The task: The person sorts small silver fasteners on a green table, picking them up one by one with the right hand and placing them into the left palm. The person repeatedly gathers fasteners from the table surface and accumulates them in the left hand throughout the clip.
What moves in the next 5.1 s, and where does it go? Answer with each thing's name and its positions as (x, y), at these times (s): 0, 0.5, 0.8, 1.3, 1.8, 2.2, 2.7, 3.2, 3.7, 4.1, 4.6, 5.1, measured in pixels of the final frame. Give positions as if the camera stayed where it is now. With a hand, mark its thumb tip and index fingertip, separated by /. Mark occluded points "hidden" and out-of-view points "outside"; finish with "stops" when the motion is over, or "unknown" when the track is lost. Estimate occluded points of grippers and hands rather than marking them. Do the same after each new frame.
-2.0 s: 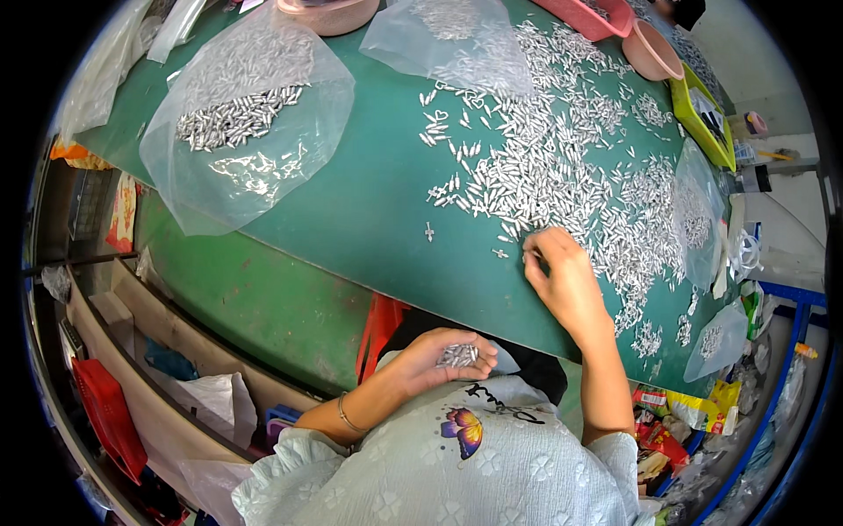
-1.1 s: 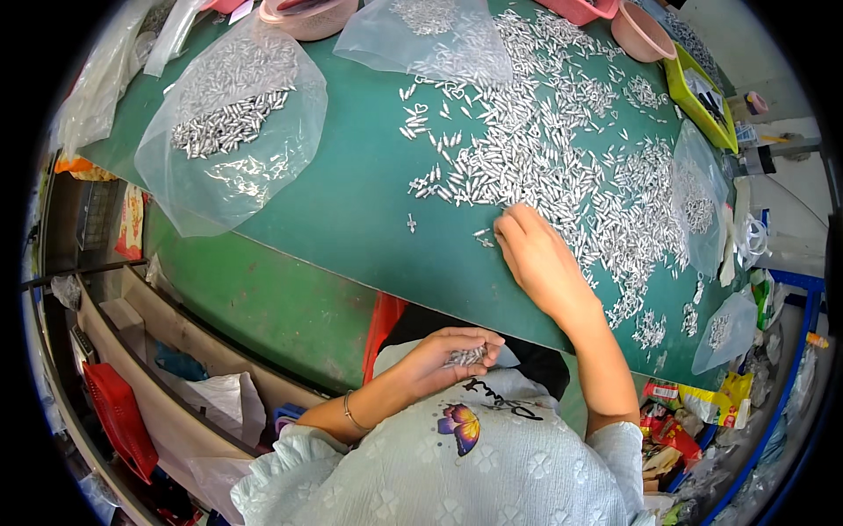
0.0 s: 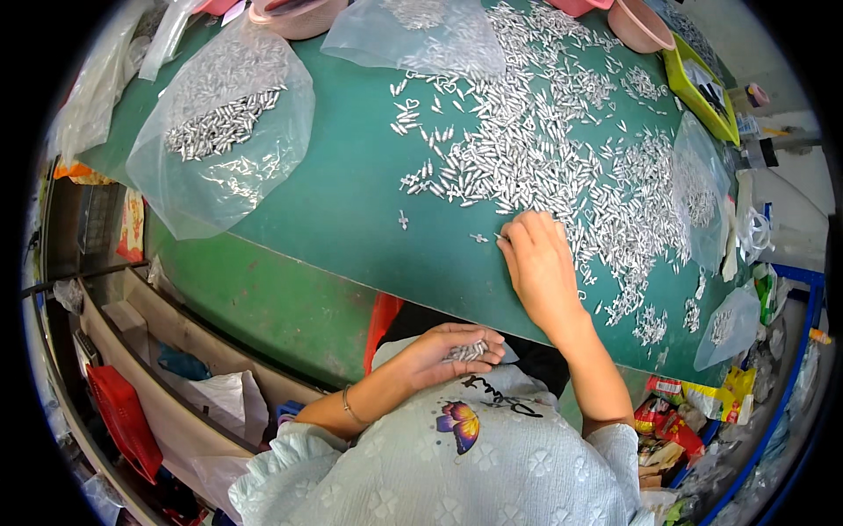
handful of small silver fasteners: (466, 351) (462, 345) (469, 346) (466, 345) (456, 345) (455, 345) (465, 350) (467, 348) (462, 342) (478, 341) stops
left hand: (479, 330)/(496, 342) (467, 322)/(490, 333) (480, 326)/(501, 337) (479, 324)/(488, 336) (472, 319)/(472, 341) (474, 321)/(472, 345) (483, 326)/(485, 345) (481, 324)/(490, 342) (468, 321)/(485, 336) (483, 308)/(515, 329) (497, 327)/(512, 342) (493, 323)/(511, 333)
right hand: (505, 247)/(508, 236) (501, 327)/(497, 312) (520, 287)/(523, 275) (449, 256)/(435, 224) (425, 255)/(404, 235) (556, 217)/(554, 207) (485, 197)/(489, 161) (549, 270)/(544, 256) (502, 249)/(504, 235) (507, 323)/(503, 304) (536, 273)/(541, 257) (514, 335)/(510, 319)

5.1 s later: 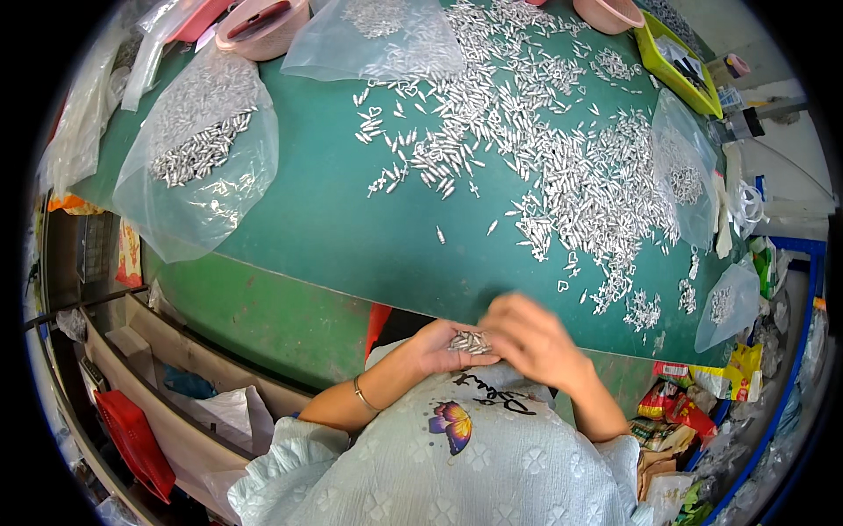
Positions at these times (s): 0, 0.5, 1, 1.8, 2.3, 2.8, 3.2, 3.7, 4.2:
left hand: (481, 321)/(500, 330) (473, 322)/(499, 332) (463, 321)/(486, 331) (472, 327)/(488, 339) (480, 332)/(498, 343) (474, 327)/(490, 337) (485, 334)/(497, 347) (493, 337)/(500, 357) (480, 332)/(487, 347)
right hand: (499, 331)/(492, 315) (487, 334)/(480, 323) (459, 315)/(457, 294) (550, 245)/(551, 227) (516, 220)/(517, 205) (505, 332)/(503, 320) (568, 231)/(583, 206) (578, 177)/(596, 156) (462, 261)/(481, 207)

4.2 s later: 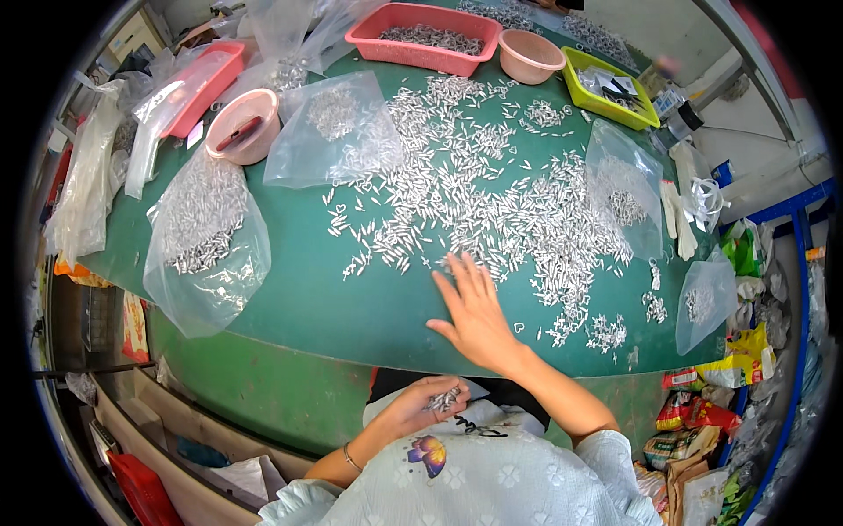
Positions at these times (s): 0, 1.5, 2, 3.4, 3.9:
left hand: (454, 379)/(463, 391) (452, 375)/(467, 384) (454, 372)/(481, 378) (453, 376)/(463, 389) (453, 377)/(468, 390)
right hand: (429, 322)/(437, 275) (479, 352)/(469, 336) (482, 334)/(476, 318) (456, 296)/(456, 275) (476, 305)/(475, 291)

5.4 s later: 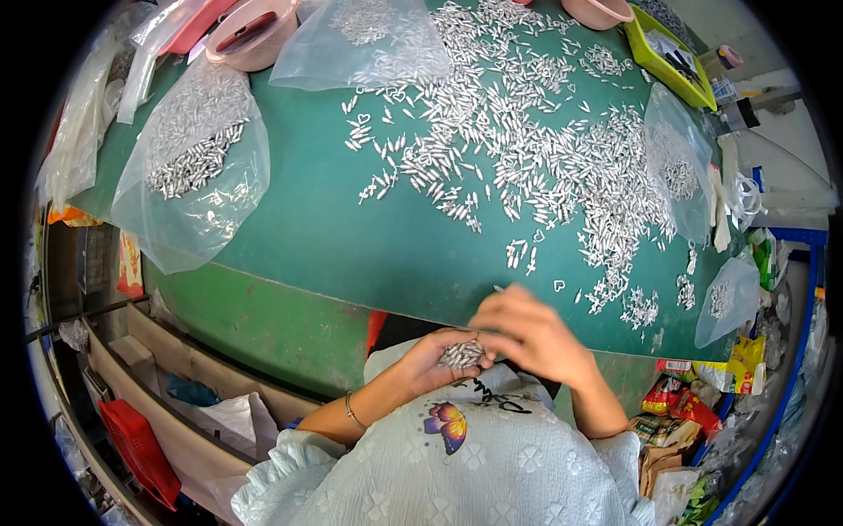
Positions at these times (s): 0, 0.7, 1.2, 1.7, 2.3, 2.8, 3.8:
handful of small silver fasteners: (461, 354) (463, 353) (459, 356) (459, 354) (461, 354) (459, 356) (374, 341)
left hand: (475, 332)/(493, 343) (474, 330)/(492, 343) (471, 328)/(492, 341) (470, 329)/(488, 342) (470, 332)/(491, 341) (469, 329)/(484, 343) (376, 309)/(388, 323)
right hand: (485, 340)/(480, 320) (515, 269)/(514, 256) (487, 341)/(487, 325) (496, 275)/(506, 258) (502, 318)/(502, 304) (495, 335)/(497, 323) (514, 315)/(513, 311)

